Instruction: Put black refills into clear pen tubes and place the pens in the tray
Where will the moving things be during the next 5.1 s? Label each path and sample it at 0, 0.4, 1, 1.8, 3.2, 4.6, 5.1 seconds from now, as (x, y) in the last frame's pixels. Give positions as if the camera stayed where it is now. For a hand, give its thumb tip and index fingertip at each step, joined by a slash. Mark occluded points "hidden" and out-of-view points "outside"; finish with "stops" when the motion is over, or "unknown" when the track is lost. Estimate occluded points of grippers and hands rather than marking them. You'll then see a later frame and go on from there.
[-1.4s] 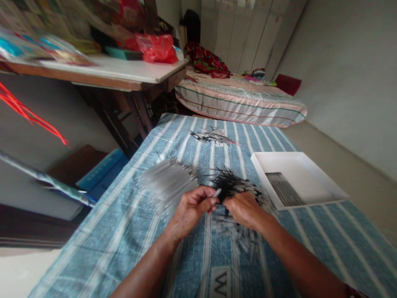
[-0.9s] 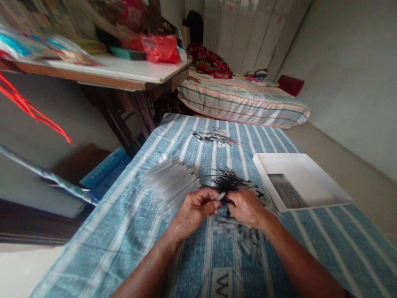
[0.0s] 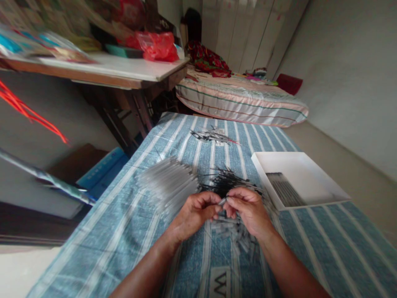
clear pen tube: (220, 204) (221, 208) (223, 212) (224, 213) (222, 211) (202, 193) (206, 196)
translucent grey pen cap: hidden hidden hidden hidden hidden (228, 217) (220, 216)
left hand: (223, 209)/(224, 208) (224, 213)/(223, 214) (225, 217)/(226, 219) (225, 219)/(226, 221) (223, 217)/(225, 221) (205, 185)/(204, 191) (207, 187)/(207, 193)
right hand: (229, 200)/(228, 197) (230, 206)/(229, 204) (230, 208)/(231, 212) (230, 207)/(234, 219) (229, 205)/(235, 216) (230, 218)/(228, 221) (221, 220)/(218, 221)

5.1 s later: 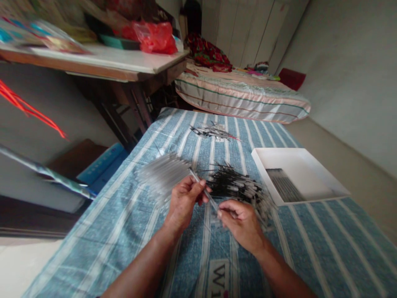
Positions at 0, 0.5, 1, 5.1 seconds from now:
translucent grey pen cap: (218, 211) (217, 204) (213, 199) hidden
left hand: (206, 182)/(206, 188) (207, 182)/(207, 188) (209, 183)/(207, 188) (198, 197)/(197, 198)
right hand: (219, 214)/(217, 215) (220, 211)/(218, 214) (217, 202)/(215, 210) unknown

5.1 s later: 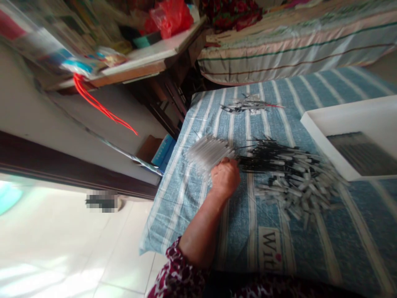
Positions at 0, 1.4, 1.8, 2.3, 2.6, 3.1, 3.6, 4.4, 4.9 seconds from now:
clear pen tube: hidden (231, 157) (239, 162) (242, 166) (238, 164) (235, 162) (235, 162) (245, 169) (247, 172)
black pen refill: hidden hidden hidden (264, 173) (254, 170) (249, 166) (259, 158) (262, 164) (261, 167)
left hand: (235, 168)/(235, 170) (240, 162)/(242, 163) (246, 164)/(249, 156) (251, 166)/(254, 163) (246, 162)/(249, 162) (242, 159)/(245, 162) (242, 159)/(245, 162) (254, 173)/(257, 177) (254, 175)/(258, 180)

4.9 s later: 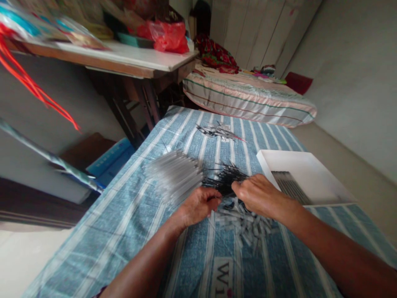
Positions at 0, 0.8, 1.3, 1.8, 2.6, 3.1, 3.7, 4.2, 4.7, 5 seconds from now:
clear pen tube: (215, 199) (218, 192) (218, 192) (219, 193) (225, 201) (226, 203) stops
left hand: (221, 203)/(224, 208) (222, 193)/(226, 188) (223, 193)/(226, 188) (223, 194)/(226, 190) (230, 203)/(232, 201) (230, 208)/(232, 207) (231, 211)/(231, 214) stops
right hand: (242, 191)/(240, 193) (239, 200)/(234, 201) (233, 203)/(230, 204) (233, 206)/(228, 206) (236, 204)/(239, 203) (234, 204)/(234, 204) (232, 208)/(232, 209) (231, 205)/(235, 214) stops

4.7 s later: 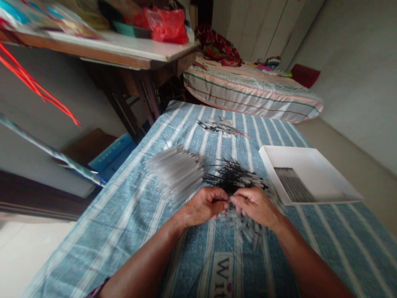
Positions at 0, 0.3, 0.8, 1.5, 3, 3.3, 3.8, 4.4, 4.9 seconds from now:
clear pen tube: (226, 202) (226, 202) (226, 201) (228, 198) (208, 179) (211, 181) (212, 182) (213, 183) (218, 179)
translucent grey pen cap: hidden hidden hidden hidden (233, 200) (230, 204) (227, 203) (222, 196) (222, 191)
left hand: (230, 206)/(230, 210) (231, 207)/(230, 209) (231, 209)/(230, 210) (231, 206)/(231, 204) (213, 175)/(211, 174) (209, 172)/(207, 172) (211, 173)/(209, 176) (214, 177)/(212, 180) (219, 178)/(217, 182)
right hand: (230, 200)/(235, 209) (229, 199)/(234, 209) (229, 199)/(234, 210) (230, 195)/(239, 207) (234, 203)/(231, 204) (233, 207)/(231, 209) (227, 207)/(226, 208) (226, 203)/(225, 208) (224, 193)/(220, 201)

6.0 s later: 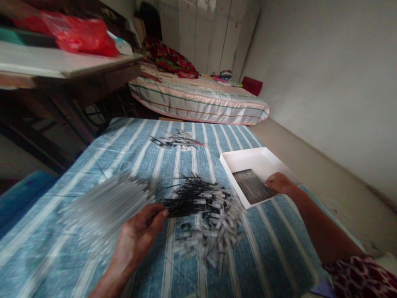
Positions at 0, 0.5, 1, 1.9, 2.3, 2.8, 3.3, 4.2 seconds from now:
clear pen tube: hidden hidden (143, 212) (158, 221) (151, 220) (151, 219) (153, 218) (164, 222)
black pen refill: hidden hidden hidden hidden hidden (179, 217) (181, 211) (188, 207)
left hand: (168, 214)/(166, 211) (148, 210)/(150, 209) (150, 223)/(149, 227) (165, 221)/(165, 225) (158, 217)/(162, 217) (158, 217)/(161, 219) (159, 217)/(161, 219) (170, 224)/(175, 222)
right hand: (266, 184)/(267, 188) (266, 186)/(269, 190) (253, 184)/(254, 189) (186, 240)/(191, 239) (186, 222)/(189, 224) (189, 223)/(190, 225) (190, 214)/(190, 215) (208, 207)/(201, 202)

